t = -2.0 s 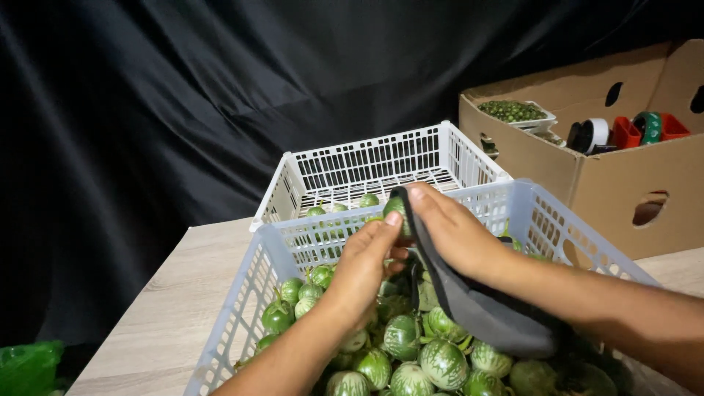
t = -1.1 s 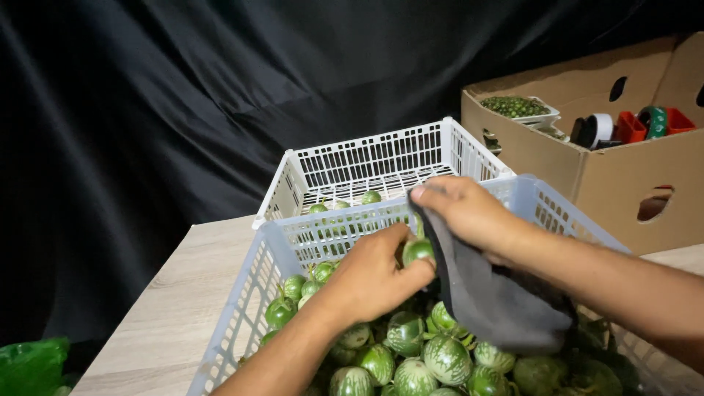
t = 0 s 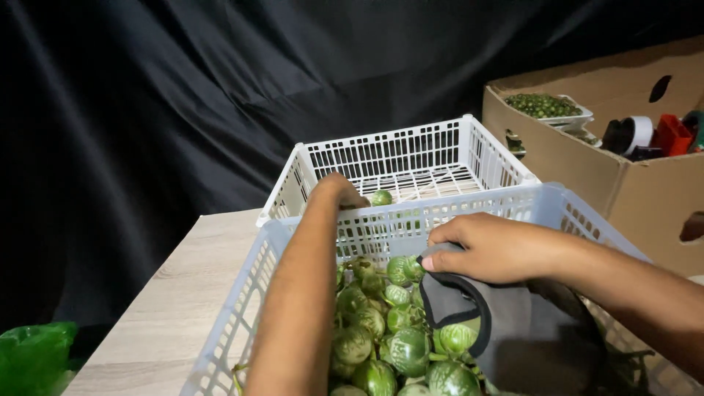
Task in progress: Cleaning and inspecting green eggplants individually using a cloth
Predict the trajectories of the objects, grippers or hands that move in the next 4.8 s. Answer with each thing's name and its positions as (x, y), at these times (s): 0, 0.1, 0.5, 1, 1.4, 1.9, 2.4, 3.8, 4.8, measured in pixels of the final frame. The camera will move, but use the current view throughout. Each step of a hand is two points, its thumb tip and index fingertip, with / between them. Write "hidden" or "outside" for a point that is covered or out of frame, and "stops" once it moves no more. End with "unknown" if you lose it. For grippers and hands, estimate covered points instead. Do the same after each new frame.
gray and green cloth: (512, 328) (512, 328) (511, 322) (509, 313) (512, 317) (511, 314) (504, 286) (498, 313) (499, 315)
left hand: (365, 216)/(350, 205) (363, 220)/(352, 209) (355, 219)/(351, 224) (353, 208)/(348, 204) (419, 259)/(416, 248) (391, 261)/(393, 259) (429, 244)/(412, 214) (436, 258)/(418, 212) (440, 255)/(416, 226)
right hand: (432, 263)/(427, 265) (432, 265)/(428, 266) (432, 262)/(452, 275) (432, 260)/(460, 269) (432, 249)/(444, 255) (435, 234)/(443, 243) (453, 163)/(437, 180) (438, 196)/(421, 205) (432, 198)/(418, 215)

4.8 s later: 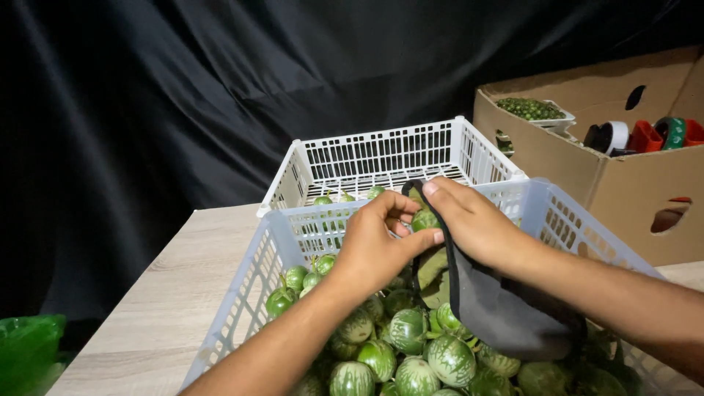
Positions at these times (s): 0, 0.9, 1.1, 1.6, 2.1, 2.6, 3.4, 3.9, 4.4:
gray and green cloth: (493, 295) (500, 295) (507, 292) (509, 289) (497, 294) (504, 289) (500, 297) (507, 293) (499, 289)
round green eggplant: (427, 223) (436, 225) (443, 228) (461, 237) (430, 226) (441, 219) (438, 228) (453, 225) (429, 204)
left hand: (439, 237)/(416, 211) (446, 248)/(425, 210) (445, 253)/(435, 205) (455, 261)/(462, 205) (435, 247)/(422, 207) (435, 244)/(440, 198) (443, 251)/(428, 214) (457, 255)/(445, 204) (435, 228)/(419, 187)
right hand: (432, 186)/(417, 203) (437, 182)/(420, 197) (432, 179)/(421, 204) (442, 172)/(432, 201) (438, 184)/(422, 198) (430, 173)/(422, 210) (423, 184)/(416, 204) (429, 179)/(424, 207) (439, 172)/(422, 198)

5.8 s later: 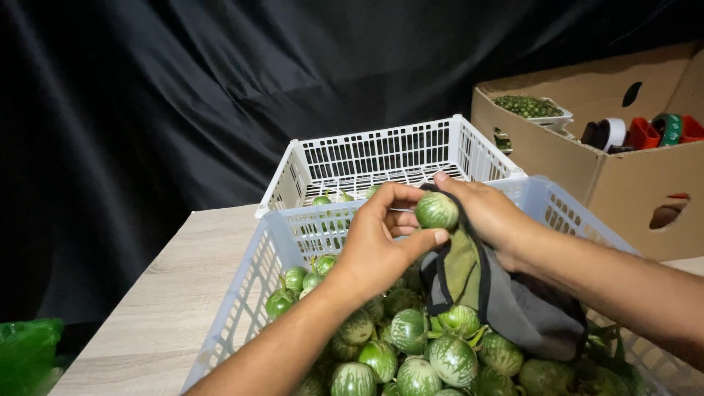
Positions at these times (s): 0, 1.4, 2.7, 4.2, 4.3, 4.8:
round green eggplant: (437, 212) (422, 218) (415, 218) (431, 201) (429, 199) (405, 188)
left hand: (446, 237)/(424, 198) (446, 239)/(410, 203) (439, 231)/(420, 204) (443, 225)/(424, 175) (439, 221)/(419, 175) (415, 208)/(397, 170)
right hand: (435, 173)/(429, 206) (431, 182)/(423, 192) (418, 179)/(412, 192) (440, 175)/(425, 215) (440, 172)/(424, 218) (442, 165)/(424, 232)

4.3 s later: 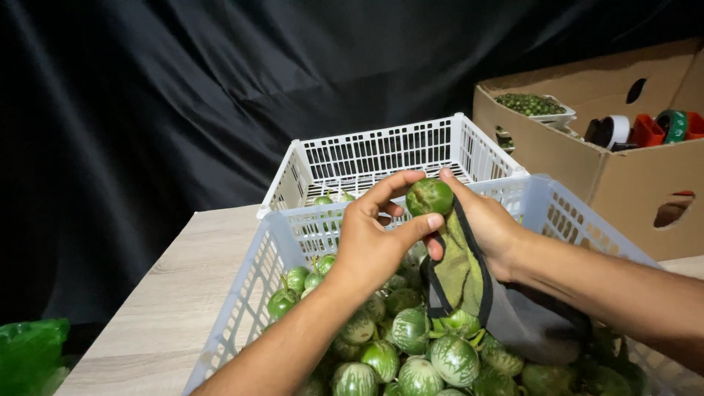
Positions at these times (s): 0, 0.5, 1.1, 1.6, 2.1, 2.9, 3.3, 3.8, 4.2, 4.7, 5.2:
gray and green cloth: (499, 295) (498, 292) (501, 292) (496, 288) (501, 291) (501, 291) (496, 287) (488, 279) (480, 295) (492, 293) (481, 302)
round green eggplant: (429, 199) (405, 189) (350, 179) hidden hidden hidden hidden hidden hidden hidden hidden
round green eggplant: hidden hidden hidden hidden hidden hidden hidden (415, 204) (399, 214) (421, 226) (410, 230)
left hand: (439, 222)/(419, 175) (415, 208)/(397, 171) (358, 186)/(338, 177) (325, 196)/(313, 190) (320, 206)/(315, 205) (356, 269)/(359, 268) (358, 319)/(355, 310) (420, 228)/(407, 181) (416, 218)/(399, 200) (429, 242)/(413, 210) (426, 239)/(410, 216)
right hand: (440, 172)/(424, 219) (442, 165)/(424, 233) (411, 195)/(420, 221) (441, 221)/(415, 207) (456, 226)/(422, 212) (453, 210)/(437, 205) (449, 199)/(447, 205) (440, 173)/(435, 187) (404, 208)/(396, 190) (433, 184)/(418, 203) (416, 208)/(404, 215)

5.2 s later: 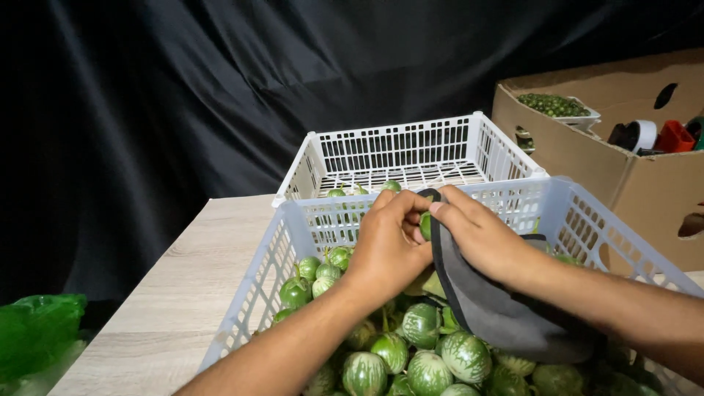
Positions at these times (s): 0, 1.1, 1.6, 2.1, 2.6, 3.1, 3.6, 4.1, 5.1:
gray and green cloth: (497, 299) (504, 285) (506, 290) (506, 292) (514, 285) (508, 286) (488, 291) (493, 289) (503, 291)
round green eggplant: (428, 224) (436, 205) (437, 219) (432, 224) (449, 218) (440, 210) (415, 201) (415, 201) (430, 217)
left hand: (445, 234)/(429, 210) (449, 222)/(423, 198) (448, 236)/(429, 207) (450, 242)/(426, 214) (459, 241)/(449, 186) (448, 235)/(437, 183) (434, 215)/(405, 184) (431, 215)/(405, 190) (428, 236)/(430, 192)
right hand: (436, 202)/(422, 209) (456, 172)/(435, 181) (453, 186)/(433, 195) (444, 186)/(440, 205) (450, 185)/(441, 203) (455, 172)/(444, 187) (445, 206)/(421, 179) (431, 203)/(413, 176) (442, 199)/(431, 190)

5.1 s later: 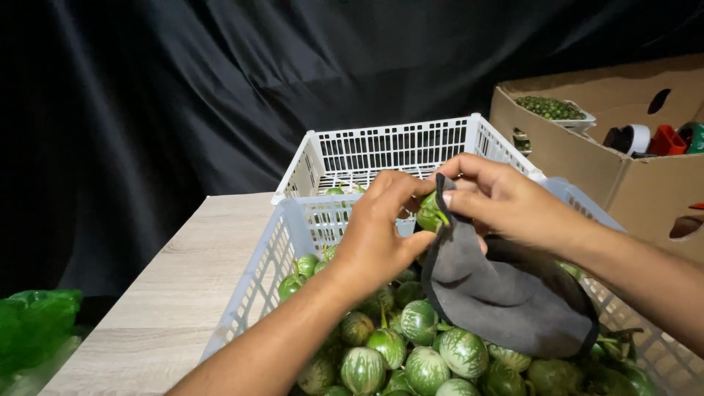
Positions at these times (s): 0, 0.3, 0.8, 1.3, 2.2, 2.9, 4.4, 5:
round green eggplant: (431, 212) (434, 219) (431, 214) (427, 206) (431, 212) (410, 206) (419, 201) (434, 208)
left hand: (429, 232)/(432, 188) (434, 238)/(434, 197) (436, 233)/(434, 192) (432, 230)/(430, 186) (439, 229)/(426, 192) (413, 221)/(409, 191) (430, 226)/(412, 176) (438, 231)/(429, 184)
right hand: (443, 195)/(432, 186) (444, 202)/(439, 201) (441, 201)/(438, 192) (443, 205)/(427, 184) (446, 176)/(437, 187) (418, 208)/(411, 207) (441, 186)/(424, 196) (449, 178)/(439, 195)

